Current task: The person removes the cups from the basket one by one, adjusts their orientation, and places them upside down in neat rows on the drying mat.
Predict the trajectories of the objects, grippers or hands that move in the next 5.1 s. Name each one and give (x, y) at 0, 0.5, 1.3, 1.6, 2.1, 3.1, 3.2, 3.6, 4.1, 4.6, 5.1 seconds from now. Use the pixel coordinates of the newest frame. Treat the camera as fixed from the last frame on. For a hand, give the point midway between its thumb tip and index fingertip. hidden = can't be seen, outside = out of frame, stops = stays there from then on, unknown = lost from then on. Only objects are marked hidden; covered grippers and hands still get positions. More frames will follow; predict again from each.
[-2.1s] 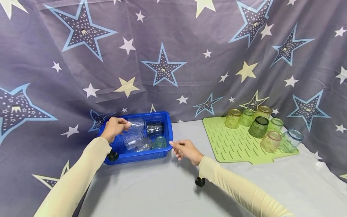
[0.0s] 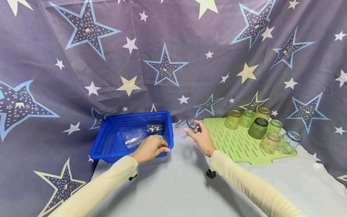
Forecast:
small pale blue glass: (186, 127) (199, 128) (220, 128) (229, 127) (238, 129) (240, 129) stops
right hand: (184, 125) (198, 124) (219, 123) (228, 122) (237, 124) (239, 126) (239, 127) (239, 128) (226, 126) (181, 141) (167, 145)

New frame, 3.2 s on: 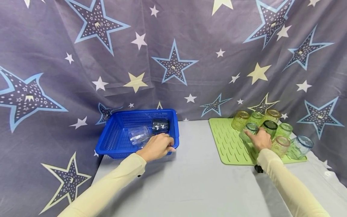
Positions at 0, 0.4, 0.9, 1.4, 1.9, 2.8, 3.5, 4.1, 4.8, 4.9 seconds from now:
large clear glass: (139, 134) (139, 134) (139, 134) (139, 134) (139, 134) (139, 134) (141, 135) (138, 135) (136, 125) (137, 124)
left hand: (170, 148) (170, 148) (170, 148) (170, 148) (168, 147) (131, 133) (132, 135) (125, 130) (123, 124) (124, 124)
right hand: (247, 128) (247, 130) (234, 128) (187, 141) (173, 144) stops

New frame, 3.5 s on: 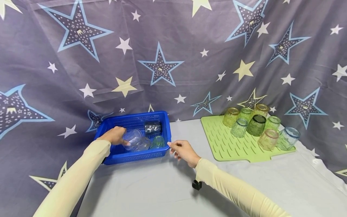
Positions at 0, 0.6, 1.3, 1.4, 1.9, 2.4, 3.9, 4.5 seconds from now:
large clear glass: (133, 139) (129, 139) (126, 129) (128, 128) (146, 131) (160, 135) (181, 133) (193, 136)
left hand: (123, 139) (116, 135) (113, 129) (115, 129) (133, 132) (146, 137) (162, 148) (163, 148)
right hand: (164, 145) (164, 146) (164, 146) (164, 146) (165, 146) (167, 143) (186, 129) (196, 129)

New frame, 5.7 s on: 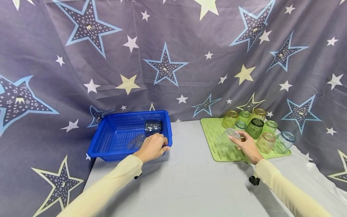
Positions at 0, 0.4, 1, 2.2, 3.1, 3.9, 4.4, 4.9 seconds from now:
large clear glass: (228, 140) (238, 142) (246, 143) stops
left hand: (164, 147) (164, 146) (164, 146) (164, 147) (164, 147) (158, 141) (145, 134) (128, 143)
right hand: (228, 133) (238, 134) (244, 136) (246, 134) (243, 131) (214, 139) (188, 147) (168, 145)

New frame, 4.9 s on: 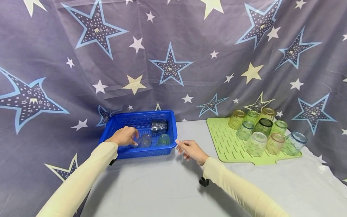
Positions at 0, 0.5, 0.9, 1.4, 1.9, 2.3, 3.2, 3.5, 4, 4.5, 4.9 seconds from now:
small pale amber glass: (144, 141) (144, 141) (144, 141) (143, 139) (148, 131) (155, 129) (174, 132) (184, 130) (196, 129) (208, 125) (215, 123)
left hand: (135, 141) (133, 142) (130, 140) (132, 135) (135, 132) (144, 131) (163, 136) (168, 142) (170, 146) stops
right hand: (172, 144) (172, 143) (172, 144) (172, 144) (172, 143) (173, 141) (177, 131) (185, 128) (197, 126) (206, 121) (213, 120)

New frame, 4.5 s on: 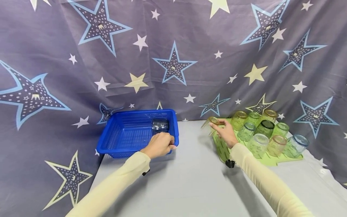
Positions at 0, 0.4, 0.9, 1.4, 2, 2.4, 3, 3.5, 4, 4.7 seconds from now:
small pale amber glass: (210, 125) (217, 123) (223, 122) stops
left hand: (171, 147) (169, 146) (169, 147) (170, 146) (170, 146) (170, 146) (170, 146) (171, 146) (168, 146) (157, 137)
right hand: (209, 122) (215, 120) (221, 118) (222, 116) (222, 117) (221, 118) (222, 119) (220, 118) (205, 124) (181, 139)

